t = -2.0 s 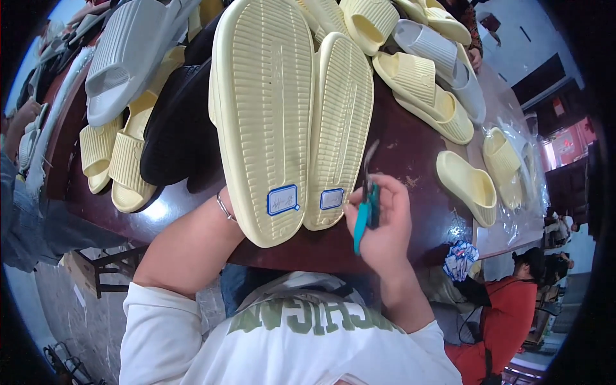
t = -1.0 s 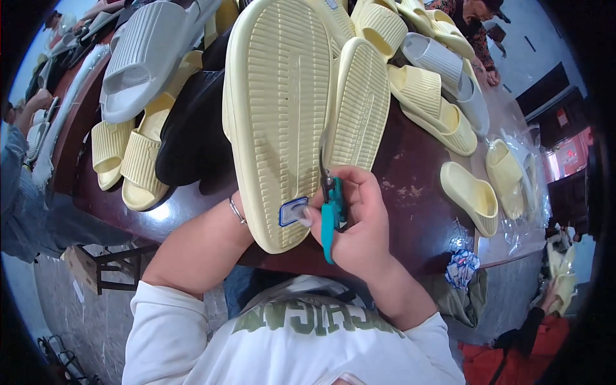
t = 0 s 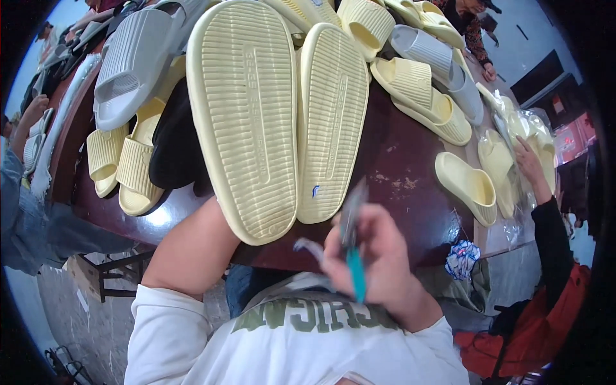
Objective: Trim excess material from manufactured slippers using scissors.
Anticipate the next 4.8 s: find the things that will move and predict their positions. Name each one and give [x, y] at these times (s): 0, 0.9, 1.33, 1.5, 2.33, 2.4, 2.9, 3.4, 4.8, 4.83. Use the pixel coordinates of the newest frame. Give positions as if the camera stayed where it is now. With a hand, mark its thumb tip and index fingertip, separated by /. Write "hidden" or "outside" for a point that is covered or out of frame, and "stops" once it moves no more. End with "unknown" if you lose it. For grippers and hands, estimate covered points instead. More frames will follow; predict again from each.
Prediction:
teal-handled scissors: [352, 245] [343, 233] [334, 198] [328, 198] [480, 249] [475, 251] [431, 235] [452, 209] [436, 230] [442, 224]
pale yellow slipper: hidden hidden hidden hidden hidden hidden hidden [355, 210] [371, 244] [373, 243]
pale yellow slipper: hidden hidden hidden hidden hidden hidden hidden [343, 95] [361, 154] [360, 152]
blue-bordered size sticker: [308, 247] [307, 230] [316, 204] [314, 204] [465, 250] [462, 255] hidden hidden hidden hidden
right hand: [323, 260]/[339, 214] [322, 236]/[340, 196] [324, 209]/[344, 178] [323, 209]/[340, 179] [469, 252]/[486, 233] [467, 256]/[483, 241] [418, 240]/[453, 208] [424, 221]/[462, 187] [410, 236]/[440, 202] [411, 236]/[438, 202]

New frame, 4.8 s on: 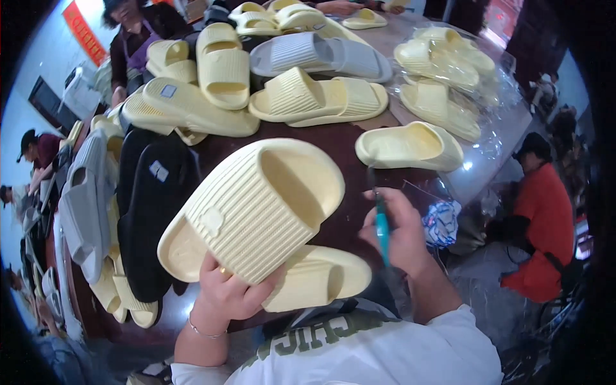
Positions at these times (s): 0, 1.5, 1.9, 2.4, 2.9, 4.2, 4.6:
teal-handled scissors: [380, 217] [412, 205] [377, 193] [359, 199] [354, 219] [323, 204] [322, 200]
pale yellow slipper: [308, 277] [315, 192] [287, 185] [258, 165] [48, 225] hidden hidden
pale yellow slipper: [252, 210] [165, 167] [224, 152] [215, 110] [80, 249] hidden hidden
left hand: [269, 271]/[279, 265] [172, 204]/[163, 200] [250, 221]/[217, 194] [284, 246]/[218, 184] [86, 301]/[72, 280] outside outside
right hand: [351, 248]/[364, 198] [392, 216]/[414, 184] [350, 199]/[368, 169] [331, 197]/[351, 165] [333, 216]/[347, 186] [313, 203]/[311, 192] [307, 207]/[308, 191]

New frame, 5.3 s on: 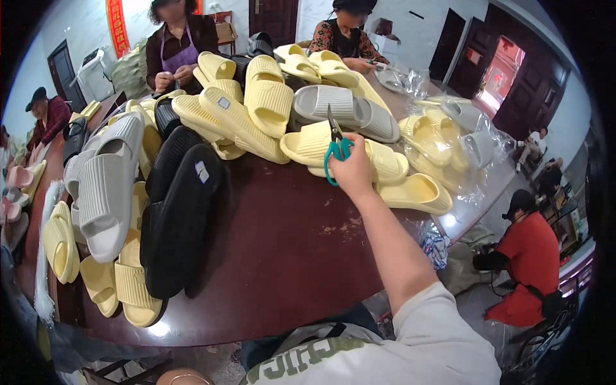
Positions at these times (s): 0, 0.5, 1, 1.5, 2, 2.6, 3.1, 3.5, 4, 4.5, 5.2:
teal-handled scissors: [337, 144] [360, 196] [347, 201] [395, 219] [416, 217] [425, 209] [384, 224] [395, 230] [346, 244] [325, 235] [289, 273]
pale yellow slipper: [316, 145] [241, 267] [252, 261] [272, 214] [265, 246] [253, 279] [285, 232] [294, 161] [281, 186] [276, 184] [270, 181]
pale yellow slipper: [383, 164] [295, 233] [306, 238] [343, 229] [347, 255] [346, 257] [322, 280] [247, 218] [211, 233] stops
blue-bordered size sticker: hidden hidden hidden hidden hidden hidden hidden [289, 229] [297, 239] [300, 248] hidden
right hand: [330, 153]/[347, 137] [347, 201]/[359, 179] [334, 209]/[340, 192] [380, 225]/[388, 205] [403, 228]/[411, 201] [408, 217]/[422, 191] [370, 233]/[378, 207] [378, 240]/[386, 207] [329, 259]/[336, 224] [311, 245]/[318, 213] [279, 292]/[274, 252]

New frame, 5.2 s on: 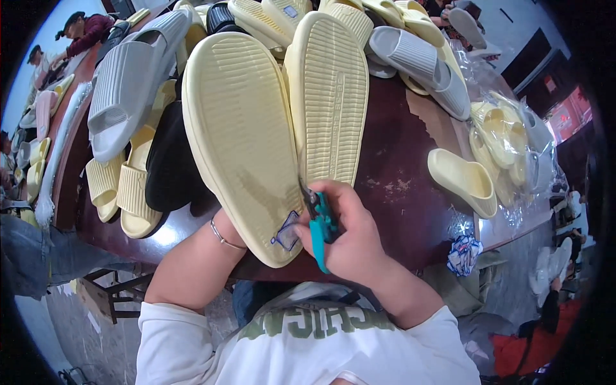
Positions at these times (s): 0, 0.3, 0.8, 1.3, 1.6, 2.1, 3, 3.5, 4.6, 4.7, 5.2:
teal-handled scissors: [317, 219] [306, 213] [311, 222] [422, 259] [483, 260] [477, 253] [439, 216] [442, 227] [397, 221] [409, 213] [424, 218]
pale yellow slipper: [326, 107] [323, 104] [322, 102] [308, 104] [303, 105] [332, 107] [372, 136] [361, 143] [329, 157] [335, 151] [326, 148]
pale yellow slipper: [236, 145] [236, 145] [235, 144] [229, 138] [226, 144] [233, 132] [342, 239] [344, 235] [322, 229] [325, 226] [331, 226]
blue-bordered size sticker: [288, 231] [284, 230] [280, 234] [384, 266] [474, 256] hidden hidden hidden hidden hidden hidden
right hand: [297, 238]/[308, 189] [292, 229]/[306, 186] [294, 233]/[307, 193] [398, 270]/[410, 233] [474, 271]/[487, 246] [470, 252]/[485, 241] [414, 225]/[452, 182] [416, 231]/[448, 195] [387, 225]/[399, 198] [393, 222]/[407, 196] [407, 220]/[424, 197]

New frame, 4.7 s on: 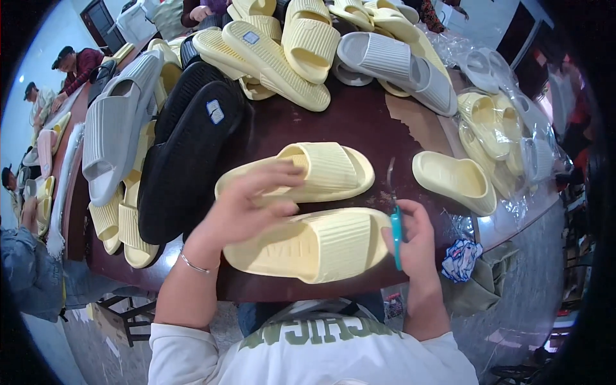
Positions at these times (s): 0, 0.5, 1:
teal-handled scissors: [396, 223] [412, 226] [418, 227]
pale yellow slipper: [303, 174] [302, 169] [275, 136]
pale yellow slipper: [310, 245] [317, 244] [354, 198]
left hand: [287, 215]/[298, 179] [264, 185]/[255, 151] [264, 159]/[259, 149]
right hand: [379, 235]/[391, 206] [394, 231]/[410, 205] [407, 227]/[420, 204]

